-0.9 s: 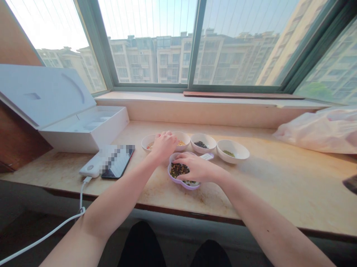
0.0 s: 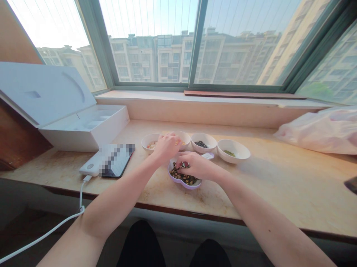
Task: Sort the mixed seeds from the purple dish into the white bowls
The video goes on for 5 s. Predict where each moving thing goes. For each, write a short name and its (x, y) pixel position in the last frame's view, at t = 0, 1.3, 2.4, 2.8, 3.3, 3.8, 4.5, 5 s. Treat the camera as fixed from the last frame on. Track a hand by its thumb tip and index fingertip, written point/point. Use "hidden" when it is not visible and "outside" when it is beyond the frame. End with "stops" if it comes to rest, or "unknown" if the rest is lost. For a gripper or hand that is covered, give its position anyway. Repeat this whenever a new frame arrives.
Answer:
pinch of small seeds: (178, 167) (200, 140) hidden hidden hidden hidden hidden hidden
pinch of small seeds: hidden hidden (198, 157) (188, 148) (190, 144) (210, 132) (227, 147) hidden
left hand: (180, 142)/(178, 148) (179, 175)/(192, 173) (183, 160)/(201, 161) (189, 149)/(200, 143) (185, 150)/(191, 143) (188, 181)/(194, 173) (184, 167)/(194, 173) (188, 161)/(199, 163)
right hand: (179, 171)/(178, 173) (200, 142)/(199, 140) (199, 142)/(195, 140) (188, 154)/(185, 156) (189, 146)/(191, 148) (210, 132)/(209, 135) (227, 150)/(227, 152) (223, 142)/(222, 141)

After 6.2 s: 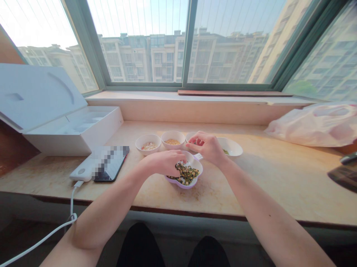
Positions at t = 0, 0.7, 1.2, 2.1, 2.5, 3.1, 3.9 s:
pinch of small seeds: hidden (185, 166) (193, 158) (186, 146) (190, 142) (207, 128) (216, 142)
right hand: (185, 144)/(188, 146) (190, 139)/(193, 141) (219, 145)/(219, 148) (184, 148)/(187, 155) (188, 142)/(189, 144) (206, 130)/(205, 132) (216, 143)/(216, 146)

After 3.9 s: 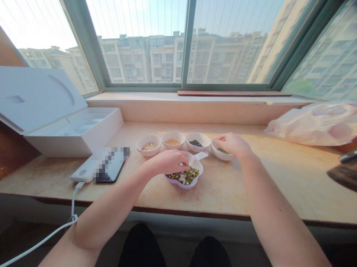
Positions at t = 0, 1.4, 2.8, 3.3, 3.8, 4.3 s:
pinch of small seeds: hidden hidden (174, 170) (181, 147) (182, 141) (185, 140)
left hand: (186, 168)/(186, 172) (174, 142)/(176, 146) (173, 140)/(173, 144) (175, 149)/(177, 152) (186, 182)/(190, 173) (186, 173)/(188, 173)
right hand: (216, 144)/(216, 146) (182, 160)/(181, 159) (174, 170)/(174, 172) (183, 149)/(182, 150) (185, 143)/(178, 143) (188, 142)/(182, 141)

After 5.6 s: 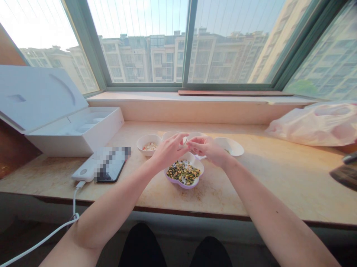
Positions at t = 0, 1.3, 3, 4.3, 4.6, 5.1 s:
pinch of small seeds: hidden hidden hidden (185, 144) (187, 145) (172, 140)
left hand: (187, 148)/(188, 141) (180, 167)/(188, 174) (162, 136)/(169, 128) (186, 139)/(179, 151) (190, 144)/(186, 153) (171, 139)/(171, 144)
right hand: (186, 144)/(187, 148) (197, 139)/(194, 137) unknown

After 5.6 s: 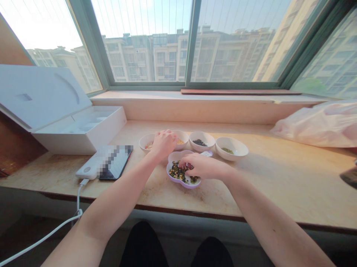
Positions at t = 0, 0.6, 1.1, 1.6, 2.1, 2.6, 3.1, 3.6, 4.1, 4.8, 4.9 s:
pinch of small seeds: hidden (184, 168) (184, 164) (183, 159) (189, 143) (187, 145) hidden hidden hidden hidden hidden
pinch of small seeds: hidden hidden hidden hidden hidden hidden hidden (192, 171) (189, 165) (203, 139) hidden
left hand: (176, 138)/(175, 142) (176, 138)/(177, 142) (177, 138)/(178, 142) (177, 138)/(178, 143) (191, 148)/(193, 145) (187, 144)/(188, 146) (174, 139)/(174, 145) (178, 137)/(178, 141) (178, 141)/(183, 144) (187, 170)/(195, 169) (188, 178)/(197, 171)

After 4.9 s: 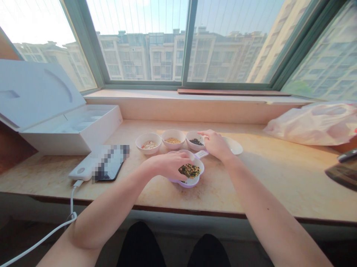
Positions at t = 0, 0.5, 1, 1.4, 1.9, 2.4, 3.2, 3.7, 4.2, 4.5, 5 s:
pinch of small seeds: hidden hidden hidden hidden hidden hidden (171, 165) (183, 146) (208, 125) (222, 133) (226, 144)
left hand: (185, 177)/(194, 170) (180, 166)/(188, 173) (183, 166)/(188, 172) (186, 163)/(191, 167) (174, 138)/(178, 141) (174, 138)/(176, 139) (176, 140)/(178, 144) (176, 143)/(178, 149) (172, 171)/(182, 169) (170, 172)/(183, 171) (173, 164)/(188, 168)
right hand: (206, 138)/(197, 135) (199, 139)/(194, 137) (197, 140)/(192, 138) (196, 139)/(191, 138) (187, 150)/(182, 149) (171, 177)/(167, 169) (173, 166)/(172, 170) (182, 141)/(185, 153) (206, 122)/(207, 131) (222, 135)/(222, 137) (228, 146)/(224, 146)

